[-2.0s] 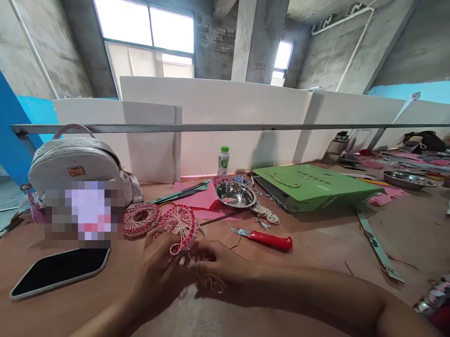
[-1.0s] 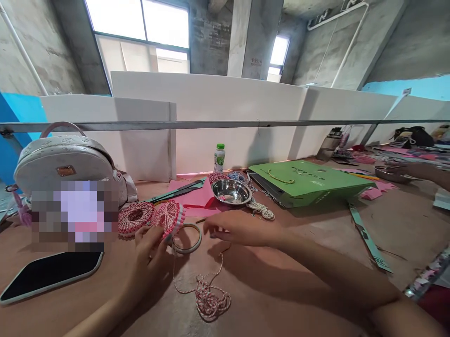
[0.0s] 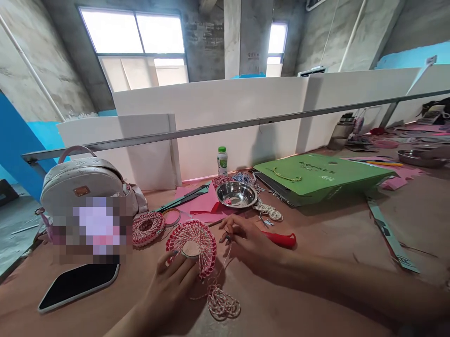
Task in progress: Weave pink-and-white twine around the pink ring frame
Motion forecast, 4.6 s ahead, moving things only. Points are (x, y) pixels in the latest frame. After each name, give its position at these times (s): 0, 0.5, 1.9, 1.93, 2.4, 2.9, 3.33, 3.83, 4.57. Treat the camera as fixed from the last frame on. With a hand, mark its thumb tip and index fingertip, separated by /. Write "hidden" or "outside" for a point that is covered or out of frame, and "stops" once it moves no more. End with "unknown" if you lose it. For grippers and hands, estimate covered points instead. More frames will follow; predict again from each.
pink woven ring frame: (191, 248) (189, 246) (190, 246) (190, 246) (189, 245) (186, 241) (184, 240) (181, 239) (184, 241)
pink-and-white twine: (222, 301) (224, 296) (222, 295) (222, 295) (223, 289) (218, 254) (225, 263) (213, 271) (197, 282)
left hand: (203, 283)/(202, 269) (198, 274)/(199, 267) (205, 279)/(205, 266) (205, 279)/(204, 266) (199, 274)/(202, 264) (193, 265)/(199, 258) (191, 261)/(196, 258) (191, 262)/(197, 254) (190, 266)/(198, 258)
right hand: (226, 237)/(231, 234) (207, 215)/(204, 203) (205, 226)/(199, 230) (205, 226)/(199, 231) (202, 227)/(203, 228) (196, 292)/(197, 293) (202, 237)/(209, 240) (196, 255)/(199, 255) outside

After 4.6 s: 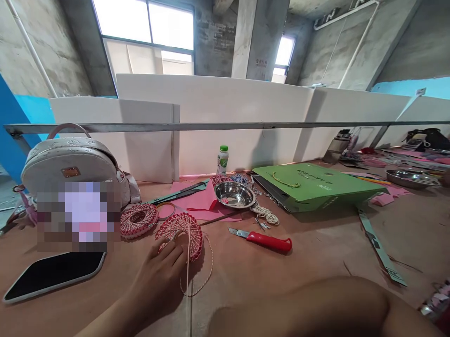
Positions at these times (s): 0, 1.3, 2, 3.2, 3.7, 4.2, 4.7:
pink-and-white twine: (191, 281) (196, 287) (235, 257) (242, 247) (229, 256) (223, 242) (223, 228)
left hand: (184, 263)/(193, 255) (186, 257)/(189, 259) (187, 255)/(185, 262) (187, 257)/(185, 264) (187, 257)/(184, 264) (188, 257)/(185, 263) (185, 254)/(186, 256)
right hand: outside outside outside outside (218, 219)/(222, 221) (225, 227)/(218, 225) (197, 260)/(196, 260)

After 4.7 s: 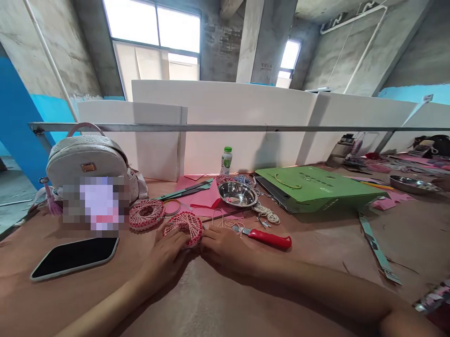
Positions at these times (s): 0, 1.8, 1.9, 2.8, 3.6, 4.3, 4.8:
pink-and-white twine: (226, 224) (233, 225) (233, 225) (206, 255) (212, 283) (208, 249) (203, 260)
left hand: (191, 246)/(191, 248) (193, 248)/(192, 251) (192, 247)/(191, 253) (188, 250)/(188, 253) (184, 247)/(187, 247) (183, 246)/(187, 248) (180, 244)/(185, 245)
right hand: (202, 252)/(201, 253) (196, 252)/(193, 253) (193, 255)/(192, 255) (202, 255)/(200, 259) (201, 253)/(197, 264) (203, 235)/(197, 234) (220, 198)/(220, 207)

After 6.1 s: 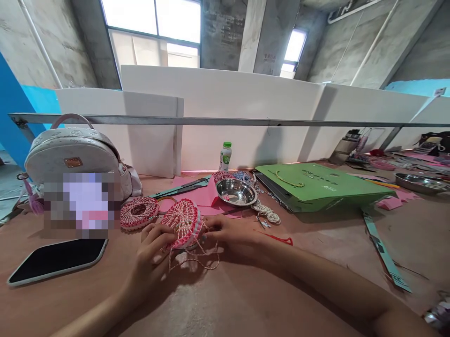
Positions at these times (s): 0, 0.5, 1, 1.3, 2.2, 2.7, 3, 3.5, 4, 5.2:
pink woven ring frame: (181, 224) (185, 226) (181, 225) (181, 223) (165, 215) (171, 218) (171, 218) (176, 223) (177, 225) (183, 233)
pink-and-white twine: hidden (194, 262) (191, 252) (191, 258) (213, 292) (230, 318) (228, 321) (233, 314) (233, 314) (224, 298)
left hand: (175, 246)/(178, 245) (178, 248)/(183, 248) (177, 245)/(180, 244) (177, 243)/(179, 242) (168, 228)/(166, 229) (171, 242)/(174, 243) (174, 240)/(175, 242) (181, 251)/(181, 247) (178, 246)/(182, 247) (180, 251)/(185, 254)

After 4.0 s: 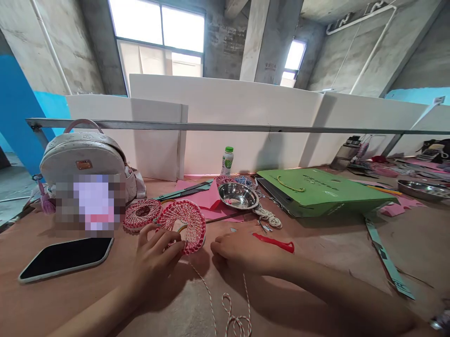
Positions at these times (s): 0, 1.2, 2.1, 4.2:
pink woven ring frame: (181, 227) (187, 234) (191, 237) (184, 230)
pink-and-white twine: (235, 316) (227, 299) (226, 297) (205, 268)
left hand: (182, 247)/(186, 248) (184, 251)/(188, 255) (187, 254)/(192, 259) (186, 250)/(190, 252)
right hand: (225, 260)/(222, 258) (211, 216)/(208, 217) (215, 218)/(207, 208) (199, 295)/(194, 292)

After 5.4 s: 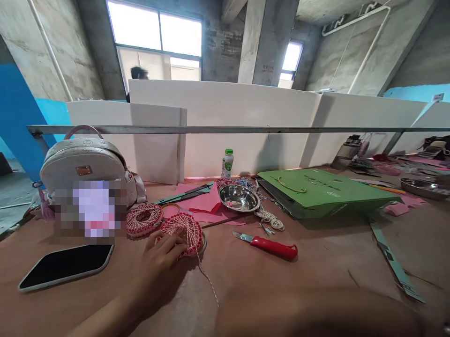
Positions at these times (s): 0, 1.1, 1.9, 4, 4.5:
pink woven ring frame: (181, 234) (182, 238) (186, 241) stops
pink-and-white twine: (206, 276) (210, 286) (211, 290) (218, 302) (217, 302)
left hand: (187, 250)/(189, 253) (193, 262)/(192, 256) (193, 265)/(198, 260) unknown
right hand: (202, 318)/(204, 312) (201, 245)/(200, 238) (201, 254)/(198, 243) (196, 264)/(191, 258) (199, 265)/(193, 265)

